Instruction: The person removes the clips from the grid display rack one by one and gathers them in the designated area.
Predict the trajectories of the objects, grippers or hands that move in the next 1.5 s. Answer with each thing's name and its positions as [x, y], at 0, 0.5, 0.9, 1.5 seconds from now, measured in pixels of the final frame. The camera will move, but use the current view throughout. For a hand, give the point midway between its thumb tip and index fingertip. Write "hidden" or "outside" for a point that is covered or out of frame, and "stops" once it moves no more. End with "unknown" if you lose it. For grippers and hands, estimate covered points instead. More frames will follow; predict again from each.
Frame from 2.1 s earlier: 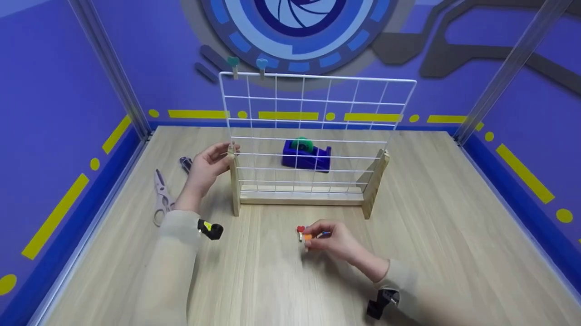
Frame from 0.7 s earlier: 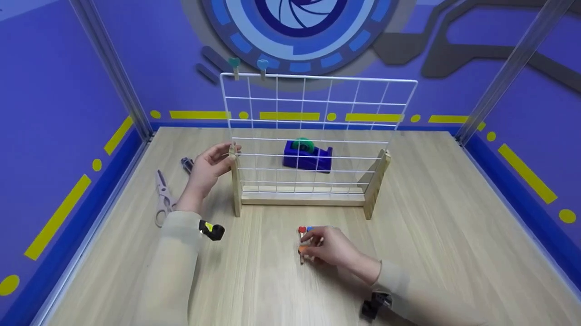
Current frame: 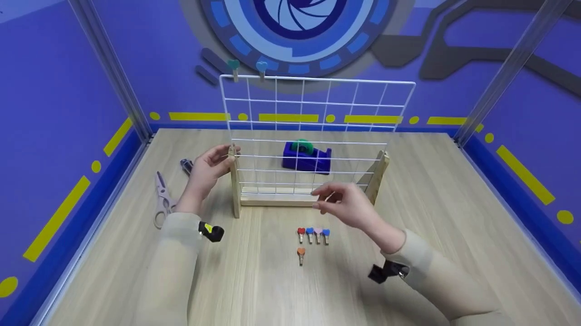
right hand: [316, 203] [310, 149] [294, 90] [267, 55]

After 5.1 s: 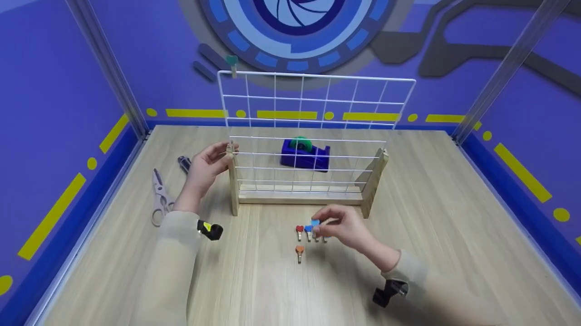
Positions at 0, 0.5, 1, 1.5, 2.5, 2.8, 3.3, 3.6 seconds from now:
light blue heart clip: [315, 227] [310, 254] stops
right hand: [316, 228] [312, 254] [312, 254] [316, 246] [308, 152] [289, 112] [251, 56] [237, 53]

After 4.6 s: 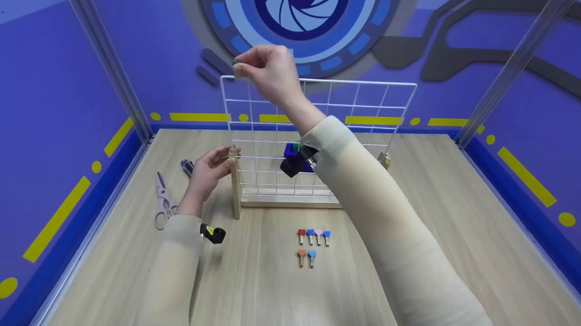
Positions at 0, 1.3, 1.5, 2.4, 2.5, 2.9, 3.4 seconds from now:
green heart clip: [237, 68] [299, 156] [309, 172] [326, 242] [325, 247] [322, 257] [321, 257]
right hand: [239, 69] [302, 160] [312, 175] [326, 242] [325, 247] [323, 257] [322, 258]

